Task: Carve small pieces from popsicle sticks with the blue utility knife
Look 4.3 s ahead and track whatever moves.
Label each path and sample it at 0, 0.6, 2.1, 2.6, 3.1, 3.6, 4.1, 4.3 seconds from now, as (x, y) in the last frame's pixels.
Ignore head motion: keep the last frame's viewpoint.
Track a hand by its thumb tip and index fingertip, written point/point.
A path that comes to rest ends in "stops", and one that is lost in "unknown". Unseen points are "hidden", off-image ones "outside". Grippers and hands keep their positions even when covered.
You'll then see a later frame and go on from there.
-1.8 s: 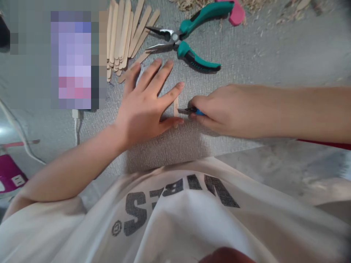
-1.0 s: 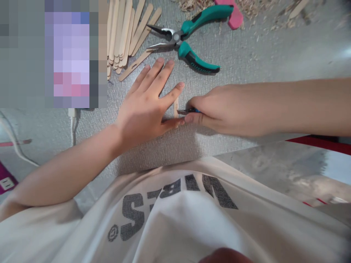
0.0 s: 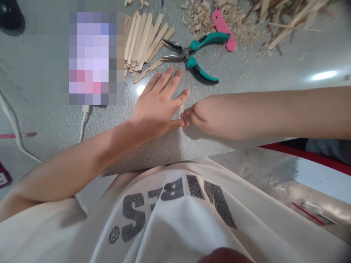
blue utility knife: (192, 103) (200, 82) (188, 99) (202, 88) (198, 109) (206, 117) (221, 128) (221, 127)
wooden popsicle stick: (182, 111) (171, 82) (169, 75) (156, 76) (165, 82) (164, 89) (167, 93) (167, 94)
left hand: (184, 124)/(191, 98) (161, 76)/(149, 59) (179, 85)/(174, 87) (182, 79)/(172, 79) (176, 91)/(175, 76) (168, 100)/(172, 82) (171, 102)/(177, 88) (171, 104)/(177, 88)
right hand: (200, 120)/(199, 131) (182, 87)/(189, 91) (181, 87)/(179, 92) (177, 97)/(189, 94) (176, 91)/(184, 104) (176, 100)/(186, 106) (176, 101)/(188, 110) (175, 102)/(189, 111)

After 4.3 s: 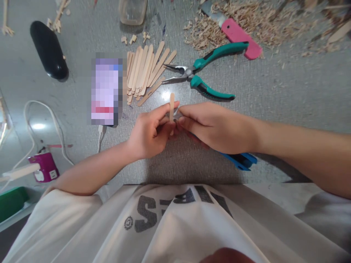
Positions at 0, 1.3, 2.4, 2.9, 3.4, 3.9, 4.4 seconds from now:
blue utility knife: (230, 156) (208, 139) (209, 145) (208, 144) (224, 159) (214, 149) (204, 141)
left hand: (174, 124)/(182, 107) (176, 119)/(178, 100) (173, 122)/(178, 100) unknown
right hand: (179, 122)/(190, 134) (167, 116)/(185, 132) (175, 117)/(191, 132) (176, 117)/(190, 130) (177, 119)/(192, 131) (174, 121)/(187, 137) (174, 112)/(185, 133)

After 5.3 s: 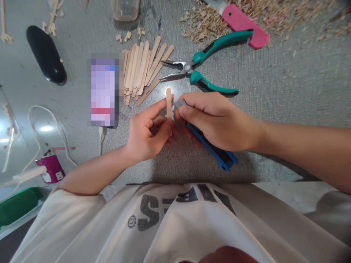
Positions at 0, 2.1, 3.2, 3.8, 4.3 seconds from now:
blue utility knife: (205, 140) (218, 154) (214, 143) stops
right hand: (173, 109)/(189, 127) (177, 118)/(189, 132) (166, 117)/(183, 136) (165, 118)/(184, 135) (171, 120)/(181, 139)

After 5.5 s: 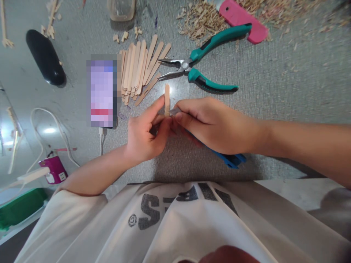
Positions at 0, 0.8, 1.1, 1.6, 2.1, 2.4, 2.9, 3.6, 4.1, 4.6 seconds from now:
blue utility knife: (219, 154) (213, 139) (214, 138) (210, 138) (216, 142) (211, 139) (205, 133) (201, 131) (202, 132) (201, 128)
wooden popsicle stick: (167, 106) (168, 105) (168, 105) (168, 103) (172, 106) (170, 102) (167, 102) (163, 98) (164, 95) (148, 90)
right hand: (176, 118)/(189, 130) (168, 117)/(179, 136) (169, 117)/(179, 137) (168, 116)/(182, 133) (172, 119)/(181, 136) (170, 114)/(185, 131) (173, 105)/(187, 120) (174, 102)/(168, 109) (172, 100)/(167, 109) (173, 95)/(174, 97)

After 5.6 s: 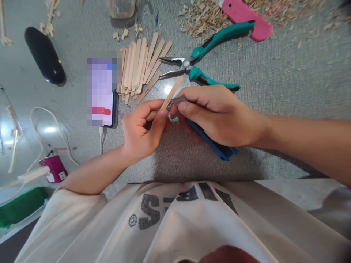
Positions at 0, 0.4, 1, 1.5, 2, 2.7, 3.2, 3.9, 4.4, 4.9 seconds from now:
blue utility knife: (203, 134) (204, 135) (216, 142) (222, 136) (215, 135) (214, 134) (209, 119) (184, 115) (282, 105) (281, 106)
wooden popsicle stick: (168, 99) (169, 99) (171, 104) (172, 102) (171, 97) (171, 97) (158, 84) (175, 113) stops
left hand: (171, 109)/(172, 110) (171, 109)/(173, 109) (175, 112)/(175, 117) (178, 108)/(173, 120) (175, 106)/(173, 113) (171, 107)/(169, 110) (156, 94)/(155, 106) (168, 115)/(159, 130) (167, 117)/(162, 127) (168, 117)/(162, 127)
right hand: (172, 106)/(187, 121) (171, 108)/(187, 121) (175, 112)/(188, 126) (173, 112)/(184, 128) (168, 109)/(178, 123) (169, 110)/(180, 123) (174, 105)/(192, 116) (190, 119)/(194, 121) (188, 120)/(195, 119) (189, 122)/(193, 120)

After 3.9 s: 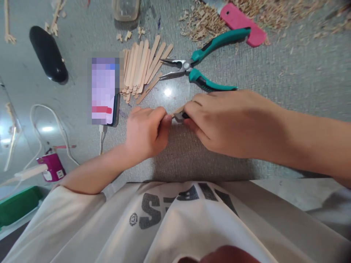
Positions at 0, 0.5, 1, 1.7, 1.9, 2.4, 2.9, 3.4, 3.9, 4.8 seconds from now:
blue utility knife: (184, 115) (277, 107) (275, 108) (271, 105) (271, 106) (270, 110) (280, 99) (282, 91) (274, 103) (271, 104)
wooden popsicle stick: (175, 113) (173, 113) (173, 114) (174, 116) (174, 116) (174, 117) (174, 114) (173, 105) (173, 111) (173, 113)
left hand: (167, 115)/(158, 129) (167, 117)/(161, 126) (167, 117)/(162, 127) (166, 119)/(163, 129) (167, 120)/(163, 129) (166, 122)/(165, 129) (169, 116)/(163, 126) (165, 110)/(159, 120) (167, 112)/(160, 125) (169, 116)/(161, 126)
right hand: (189, 119)/(193, 121) (187, 121)/(194, 120) (188, 122)/(192, 120) (186, 118)/(195, 119) (187, 118)/(193, 120) (189, 117)/(194, 119) (183, 120)/(195, 119) (183, 118)/(195, 119) (183, 116)/(195, 114) (182, 117)/(192, 114)

